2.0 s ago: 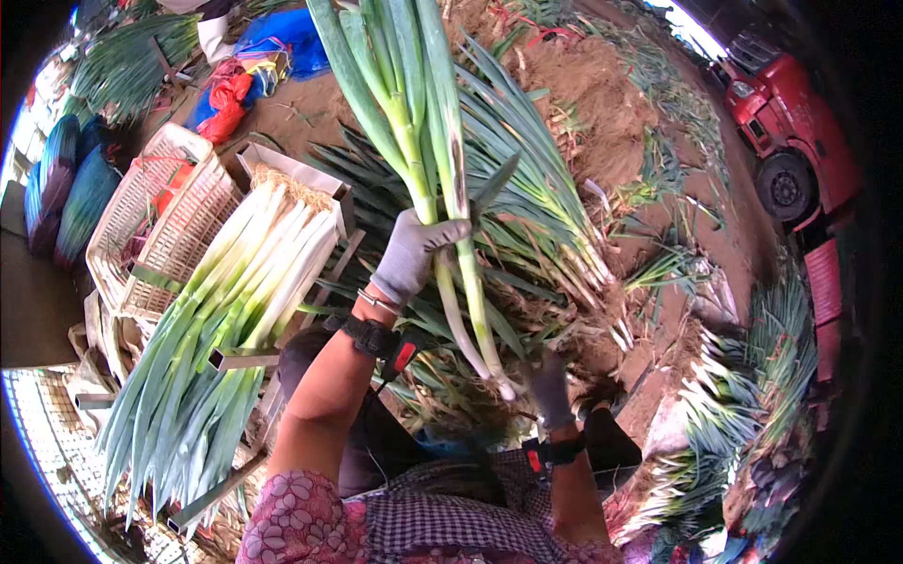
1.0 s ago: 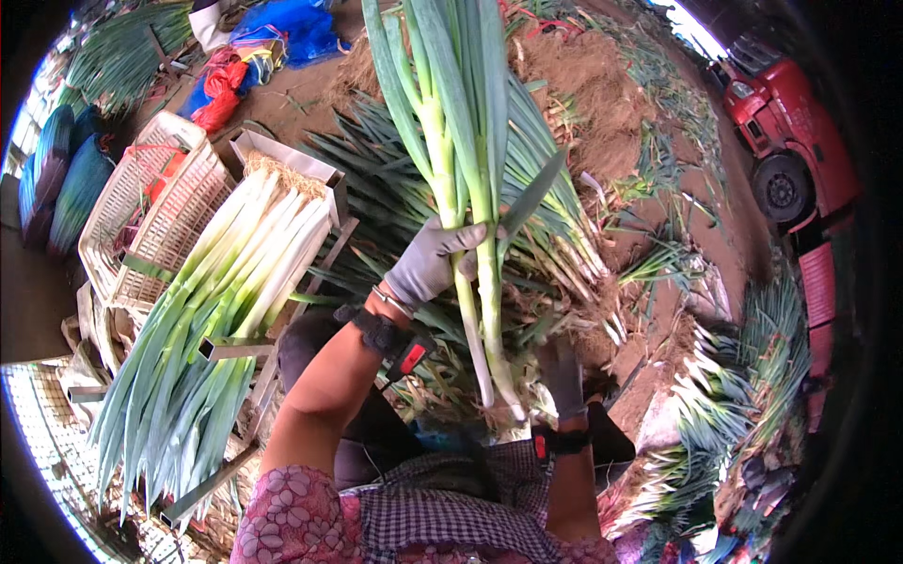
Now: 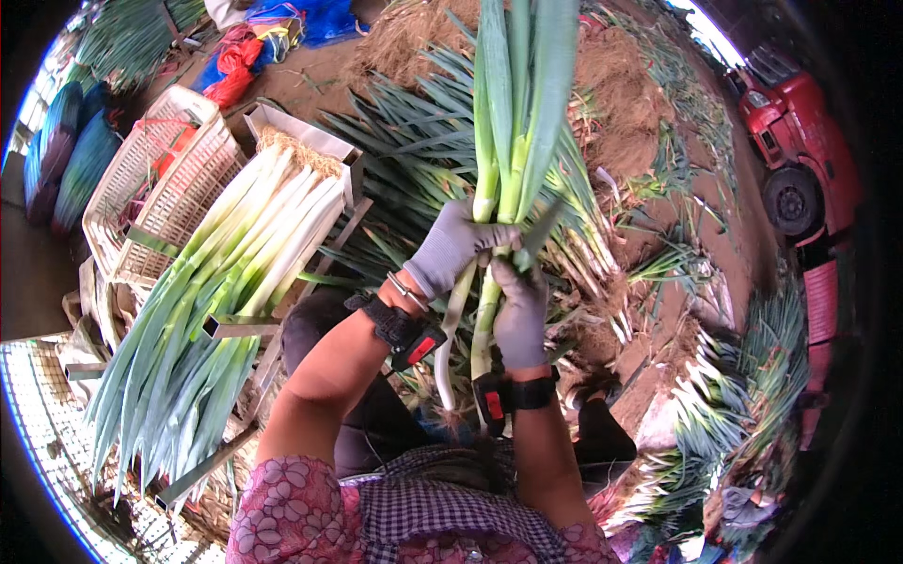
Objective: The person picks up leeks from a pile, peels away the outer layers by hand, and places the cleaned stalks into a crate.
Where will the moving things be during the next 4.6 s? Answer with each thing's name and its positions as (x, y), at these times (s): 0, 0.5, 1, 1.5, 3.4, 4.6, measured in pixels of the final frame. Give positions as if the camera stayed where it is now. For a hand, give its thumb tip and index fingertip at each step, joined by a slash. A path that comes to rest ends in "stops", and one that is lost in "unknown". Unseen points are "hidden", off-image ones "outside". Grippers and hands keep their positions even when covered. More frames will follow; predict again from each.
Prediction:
pair of leeks: (499, 204) (446, 193) (428, 204) (432, 199) (214, 263) hidden
left hand: (517, 230)/(513, 230) (465, 194)/(465, 196) (448, 192)/(449, 202) (457, 197)/(456, 207) (214, 291)/(205, 276) (341, 167)/(345, 153)
right hand: (501, 271)/(496, 256) (487, 340)/(500, 315) (500, 395)/(500, 369) (571, 473)/(573, 479) (488, 317)/(486, 303) (474, 380)/(480, 372)

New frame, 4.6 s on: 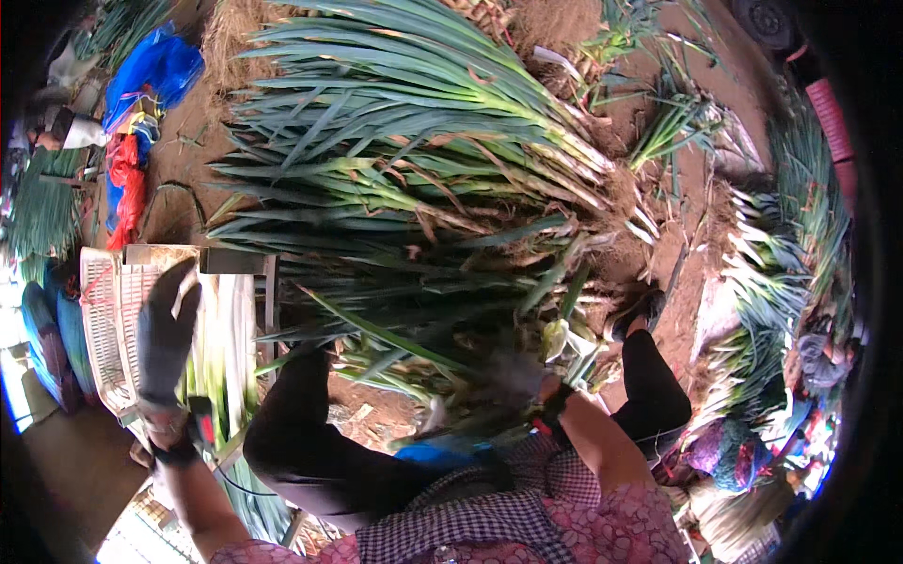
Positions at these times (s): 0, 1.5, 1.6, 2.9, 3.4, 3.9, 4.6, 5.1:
leek: hidden (388, 214) (381, 213) (267, 268) (288, 280) (257, 266) (297, 232) (389, 245)
left hand: (194, 290)/(192, 267) (341, 243)/(321, 203) (328, 241)/(303, 201) (267, 286)/(305, 233) (302, 276)/(325, 255) (271, 257)/(290, 255) (331, 224)/(344, 231) (422, 246)/(425, 251)
right hand: (486, 368)/(493, 351) (450, 290)/(457, 267) (452, 286)/(458, 266) (350, 360)/(342, 321) (496, 405)/(499, 392) (457, 400)/(464, 351) (445, 402)/(444, 387) (510, 439)/(513, 431)

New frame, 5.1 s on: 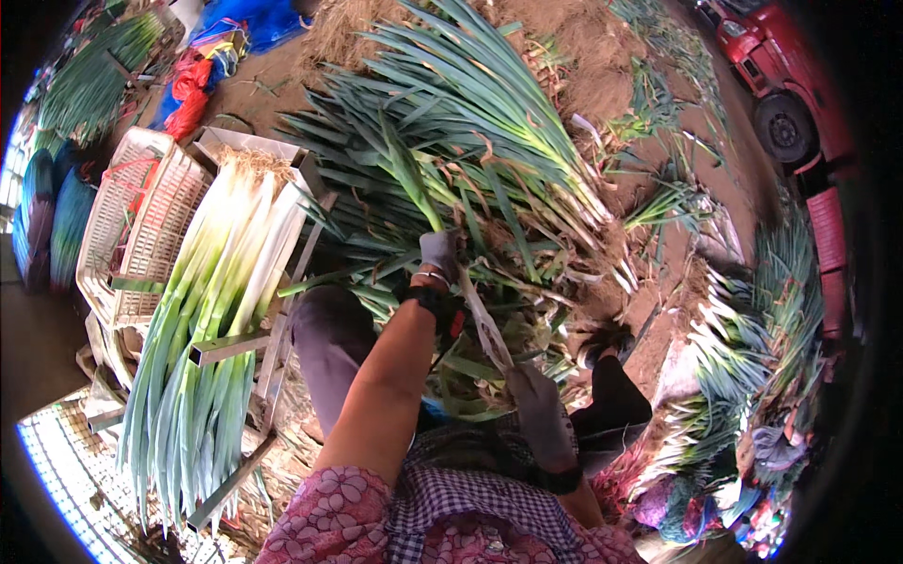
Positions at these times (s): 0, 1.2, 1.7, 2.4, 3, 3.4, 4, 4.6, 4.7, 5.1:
leek: (432, 219) (377, 174) (441, 158) (392, 191) (388, 151) (400, 166) (384, 161) (387, 169) stops
leek: hidden hidden (498, 185) (431, 195) (429, 148) (477, 176) (412, 158) (419, 164) (415, 168) (407, 161)
left hand: (457, 227)/(458, 232) (414, 189)/(411, 207) (477, 178)/(476, 173) (432, 219)/(432, 218) (432, 171)/(429, 170) (449, 185)/(448, 174) (427, 165)/(427, 163) (436, 178)/(443, 167) (435, 180)/(437, 178) (429, 170)/(430, 173)
right hand: (511, 379)/(510, 379) (508, 294)/(517, 285) (523, 265)/(529, 253) (458, 273)/(462, 250) (513, 359)/(524, 330) (476, 256)/(496, 229) (466, 281)/(478, 275) (456, 244)/(472, 226) (458, 248)/(472, 231) (465, 247)/(476, 233)

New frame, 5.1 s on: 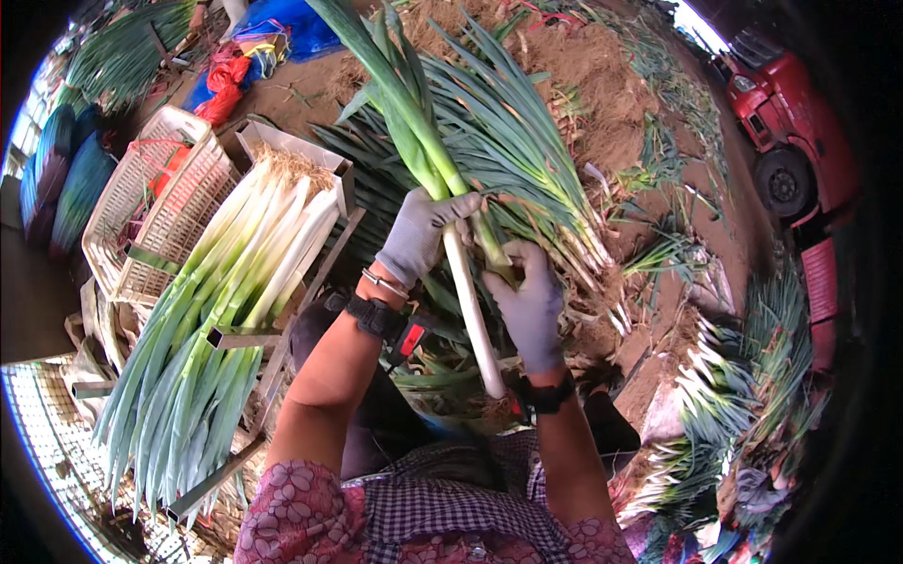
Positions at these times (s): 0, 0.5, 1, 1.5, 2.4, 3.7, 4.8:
leek: (436, 190) (404, 174) (419, 187) (423, 190) (385, 106) hidden hidden
leek: (457, 186) (431, 179) (435, 187) (449, 189) (440, 54) hidden hidden
left hand: (478, 197)/(476, 200) (441, 179)/(442, 194) (451, 195)/(458, 200) (459, 182)/(466, 184) (331, 80)/(360, 12) (487, 275)/(508, 246) (494, 217)/(496, 219)
right hand: (496, 269)/(508, 257) (535, 334)/(532, 324) (525, 386)/(514, 393) (547, 401)/(554, 381) (813, 359)/(808, 225) (464, 340)/(470, 326) (504, 330)/(510, 309)

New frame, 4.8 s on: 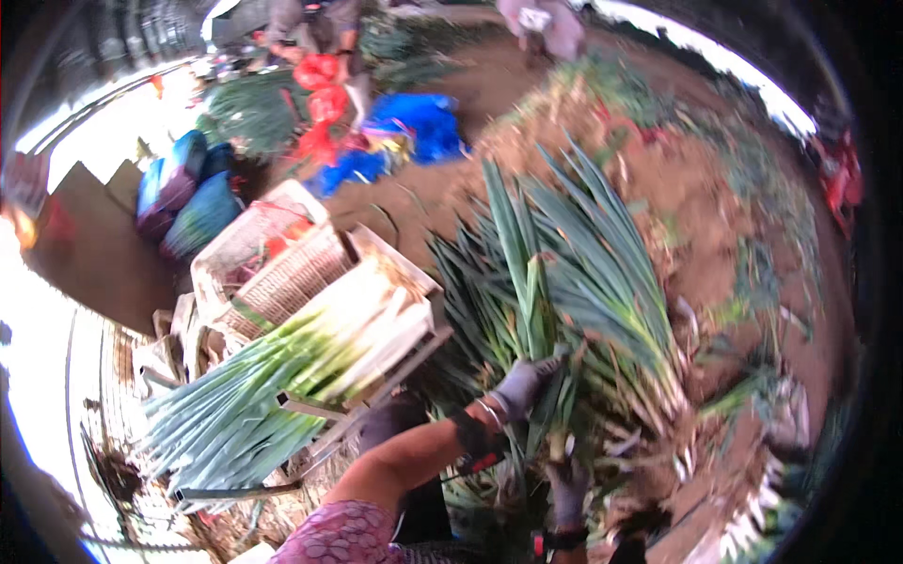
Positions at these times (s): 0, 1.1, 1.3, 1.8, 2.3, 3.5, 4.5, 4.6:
leek: (539, 338) (518, 303) (522, 311) (519, 322) (523, 312) (486, 305) (504, 320) (505, 320)
left hand: (557, 357)/(561, 357) (532, 335)/(541, 324) (530, 345)/(539, 330) (525, 336)/(530, 330) (533, 325)/(530, 307) (481, 307)/(483, 298) (519, 349)/(513, 352) (518, 350)/(511, 353)
right hand: (550, 461)/(563, 442) (523, 389)/(545, 362) (534, 384)/(543, 364) (518, 396)/(545, 369) (544, 433)/(573, 400) (511, 469)/(523, 450) (537, 467)/(546, 466) (525, 459)/(532, 460)

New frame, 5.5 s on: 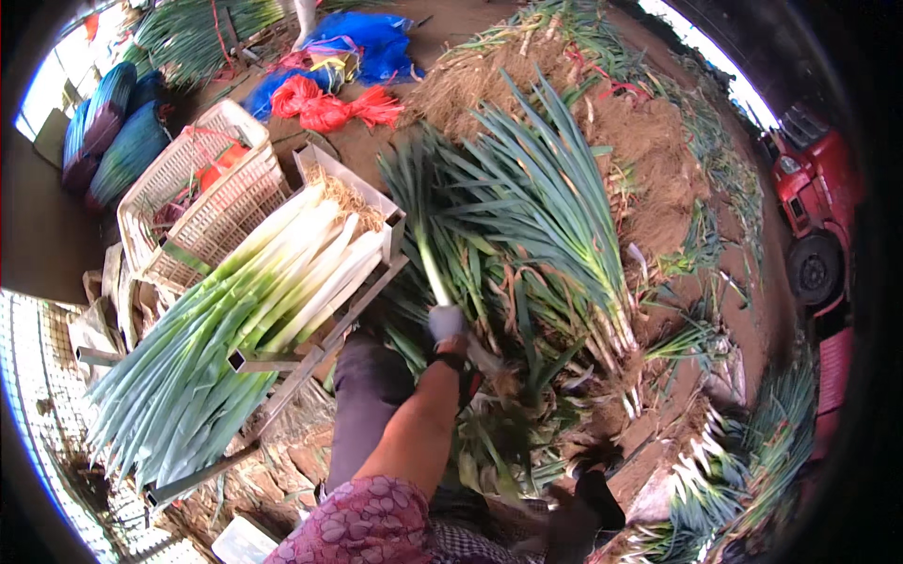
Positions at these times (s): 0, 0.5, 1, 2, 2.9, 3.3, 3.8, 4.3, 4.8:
leek: (437, 285) (557, 356) (706, 293) (262, 313) hidden hidden hidden hidden hidden
leek: hidden hidden hidden hidden hidden hidden (566, 323) (563, 336) (636, 315)
left hand: (455, 300)/(453, 310) (613, 366)/(607, 352) (587, 258)/(618, 207) (236, 374)/(233, 359) (178, 386)/(161, 348) (523, 379)/(546, 347) (505, 372)/(517, 343) (511, 384)/(518, 360) (576, 364)/(572, 366)
right hand: (521, 442)/(524, 422) (564, 378)/(566, 363) (794, 349)/(781, 300) (477, 390)/(478, 390) (497, 378)/(512, 360) (497, 405)/(496, 398) (561, 379)/(566, 366) (606, 387)/(614, 380) (678, 349)/(683, 341)

